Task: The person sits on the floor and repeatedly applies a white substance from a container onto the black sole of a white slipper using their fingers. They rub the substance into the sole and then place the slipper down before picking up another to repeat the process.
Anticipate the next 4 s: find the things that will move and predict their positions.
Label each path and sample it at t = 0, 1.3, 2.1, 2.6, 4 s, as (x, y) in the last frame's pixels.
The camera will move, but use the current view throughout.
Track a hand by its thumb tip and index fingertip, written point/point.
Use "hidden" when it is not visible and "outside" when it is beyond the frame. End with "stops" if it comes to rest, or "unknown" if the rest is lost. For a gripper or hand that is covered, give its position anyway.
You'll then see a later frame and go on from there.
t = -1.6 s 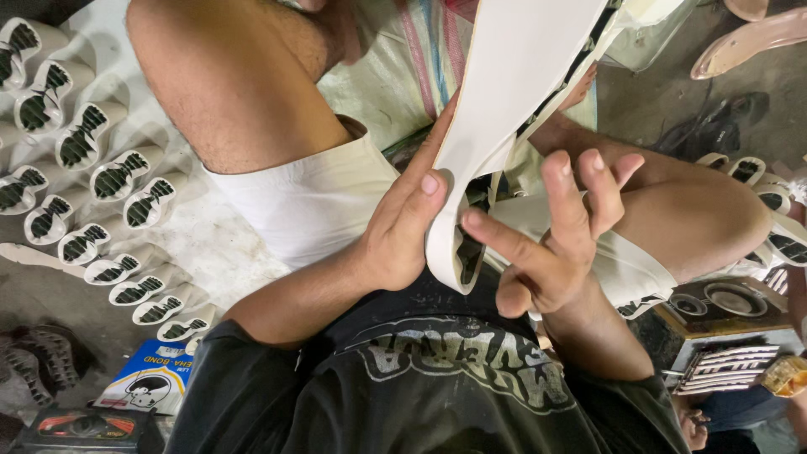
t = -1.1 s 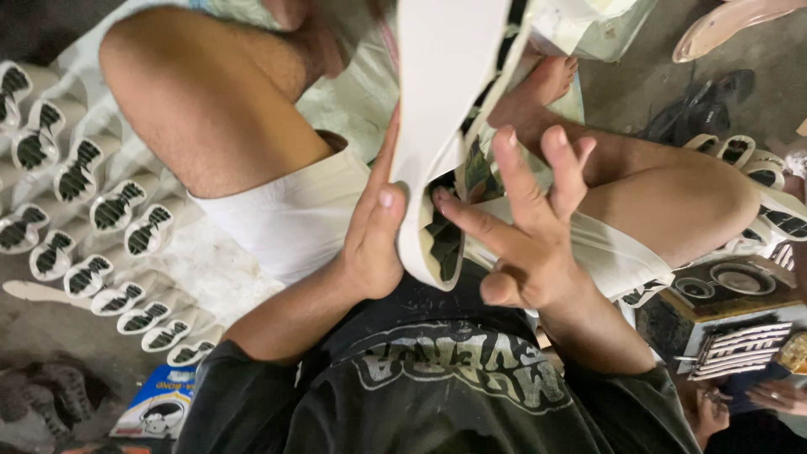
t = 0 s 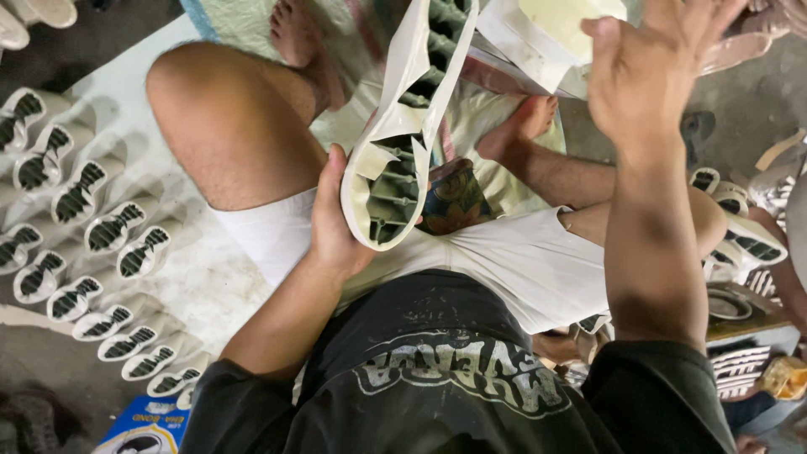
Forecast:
white wedge slipper with black ribbed sole: (406, 116) (469, 137) (490, 147) (425, 143) (442, 196)
left hand: (329, 147)/(406, 143) (389, 157)/(455, 140) (397, 152)/(467, 156) (360, 165)/(438, 159) (351, 163)/(440, 191)
right hand: (605, 30)/(586, 39) (459, 327)/(412, 255) (501, 333)/(435, 256) (587, 31)/(598, 39) (551, 225)/(680, 90)

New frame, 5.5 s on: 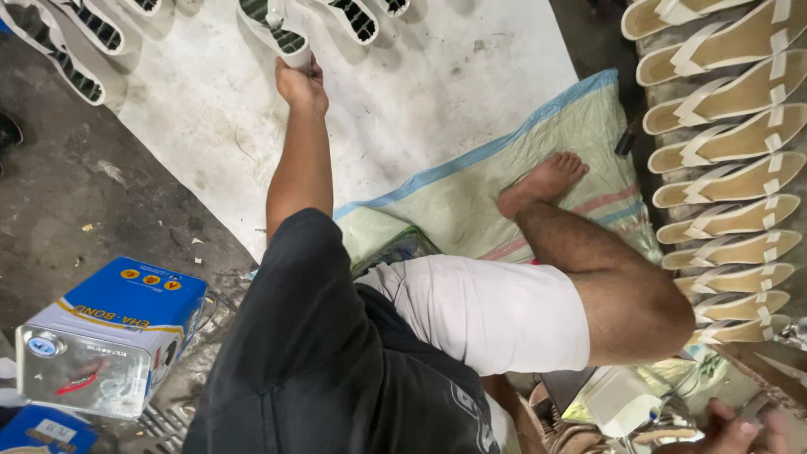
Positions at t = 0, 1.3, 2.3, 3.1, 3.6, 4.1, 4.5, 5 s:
white wedge slipper with black ribbed sole: (275, 25) hidden hidden (551, 216) stops
white wedge slipper with black ribbed sole: hidden hidden outside (503, 327) (512, 362) (525, 387) (531, 398) (507, 353)
right hand: (740, 422)/(765, 417) (362, 400)/(355, 417) outside (552, 373)/(555, 362) (551, 428)/(568, 398) (537, 415)/(557, 381) (538, 416)/(562, 389) (565, 400)/(563, 375)

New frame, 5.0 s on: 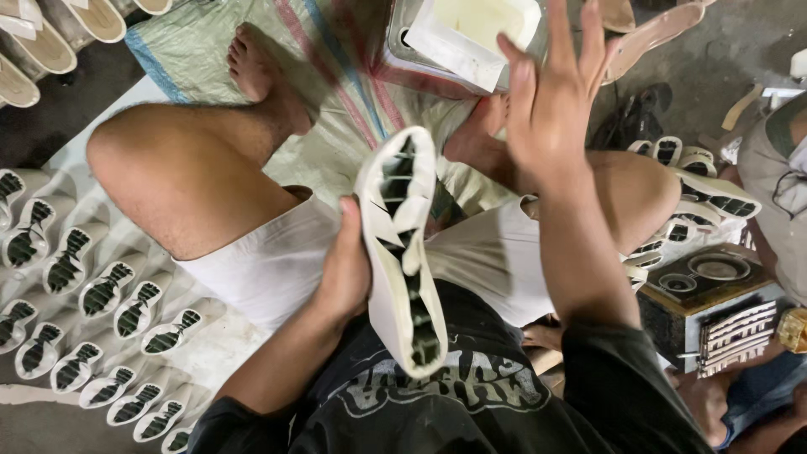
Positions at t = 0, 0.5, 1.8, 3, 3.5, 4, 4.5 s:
white wedge slipper with black ribbed sole: (401, 250) (390, 218) (409, 215) (364, 172) (390, 158) (382, 169) (382, 178)
left hand: (346, 198)/(405, 192) (339, 196)/(392, 189) (381, 219)/(398, 168) (325, 184)/(363, 163) (363, 187)/(366, 140) (367, 200)/(356, 146) (363, 194)/(361, 142)
right hand: (516, 73)/(496, 54) (519, 88)/(505, 86) (481, 280)/(418, 219) (503, 26)/(506, 24) (506, 208)/(445, 174) (474, 306)/(408, 243) (467, 309)/(413, 243)

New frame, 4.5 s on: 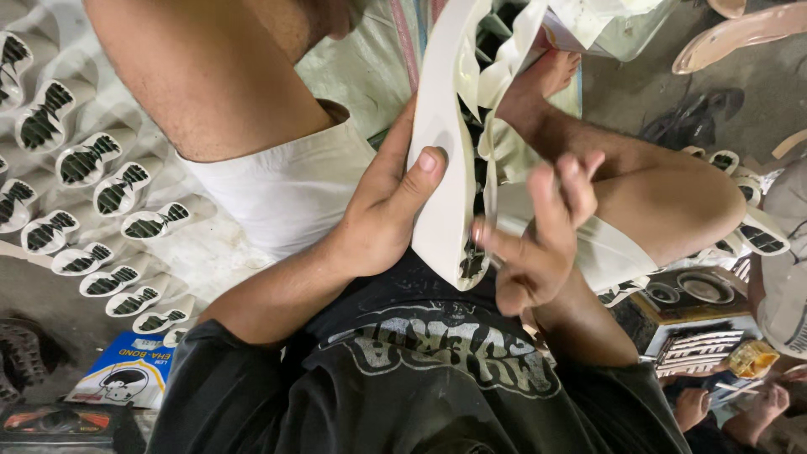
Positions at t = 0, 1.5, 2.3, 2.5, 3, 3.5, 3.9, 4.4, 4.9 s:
white wedge slipper with black ribbed sole: (456, 139) (417, 118) (447, 141) (448, 154) (447, 162) (442, 162) (443, 162) (406, 139) (397, 150)
left hand: (434, 154)/(438, 84) (429, 193)/(401, 79) (450, 227)/(436, 100) (447, 232)/(444, 103) (448, 227)/(447, 114) (446, 228)/(448, 116) (446, 225)/(448, 117) (347, 64)/(386, 51) (386, 89)/(426, 72)
right hand: (506, 318)/(463, 225) (666, 114)/(610, 67) (517, 269)/(493, 169) (513, 276)/(483, 180) (520, 263)/(486, 157) (510, 260)/(477, 171) (513, 257)/(472, 177) (650, 21)/outside (658, 23)/(624, 28)

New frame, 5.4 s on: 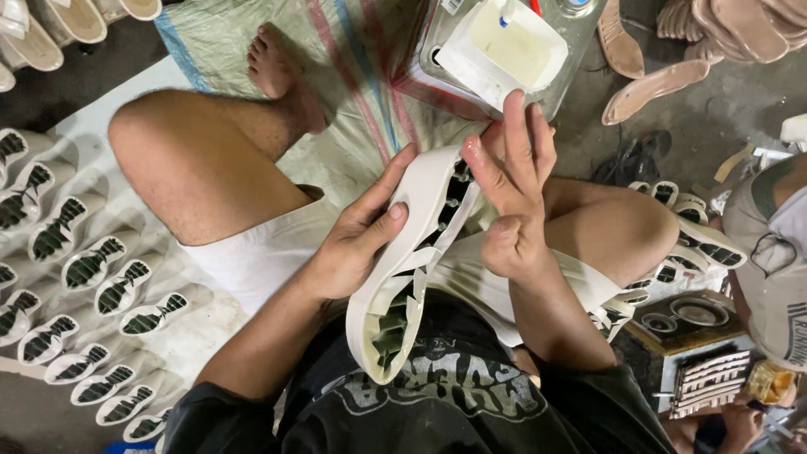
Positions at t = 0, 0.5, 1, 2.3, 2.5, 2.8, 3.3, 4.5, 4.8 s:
white wedge slipper with black ribbed sole: (410, 259) (412, 256) (413, 241) (398, 187) (409, 195) (422, 204) (426, 208) (416, 185) (403, 169)
left hand: (404, 208)/(412, 150) (400, 207)/(406, 146) (395, 196)/(390, 132) (366, 187)/(377, 147) (379, 198)/(375, 143) (390, 212)/(378, 147) (395, 219)/(379, 151) (390, 217)/(355, 150) (370, 187)/(368, 141)
right hand: (509, 226)/(463, 150) (469, 256)/(434, 187) (450, 277)/(428, 212) (550, 95)/(535, 98) (538, 192)/(484, 163) (463, 262)/(426, 198) (467, 256)/(438, 181) (464, 312)/(412, 253) (531, 218)/(489, 163)

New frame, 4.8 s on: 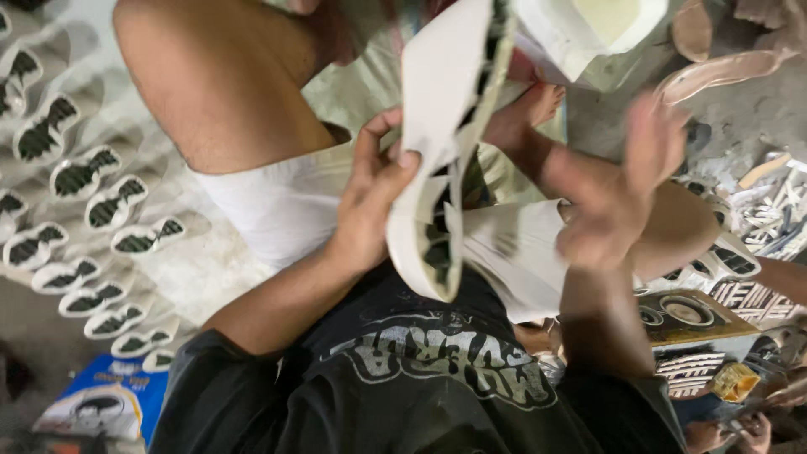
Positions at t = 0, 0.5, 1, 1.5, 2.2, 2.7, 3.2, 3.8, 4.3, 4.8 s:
white wedge slipper with black ribbed sole: (444, 141) (435, 113) (468, 139) (470, 140) (469, 142) (469, 140) (472, 144) (470, 135) (500, 116) (440, 116)
left hand: (408, 156)/(407, 105) (376, 125)/(423, 99) (408, 173)/(416, 103) (413, 177)/(429, 108) (411, 169)/(423, 109) (410, 157)/(427, 106) (412, 154)/(440, 107) (396, 138)/(448, 119) (388, 116)/(450, 108) (381, 138)/(401, 86)
right hand: (584, 212)/(543, 145) (646, 71)/(630, 77) (479, 277)/(438, 202) (477, 312)/(433, 223) (481, 320)/(429, 243) (486, 331)/(433, 260) (479, 341)/(438, 277) (546, 282)/(525, 215) (588, 53)/(582, 23) (512, 243)/(458, 177)

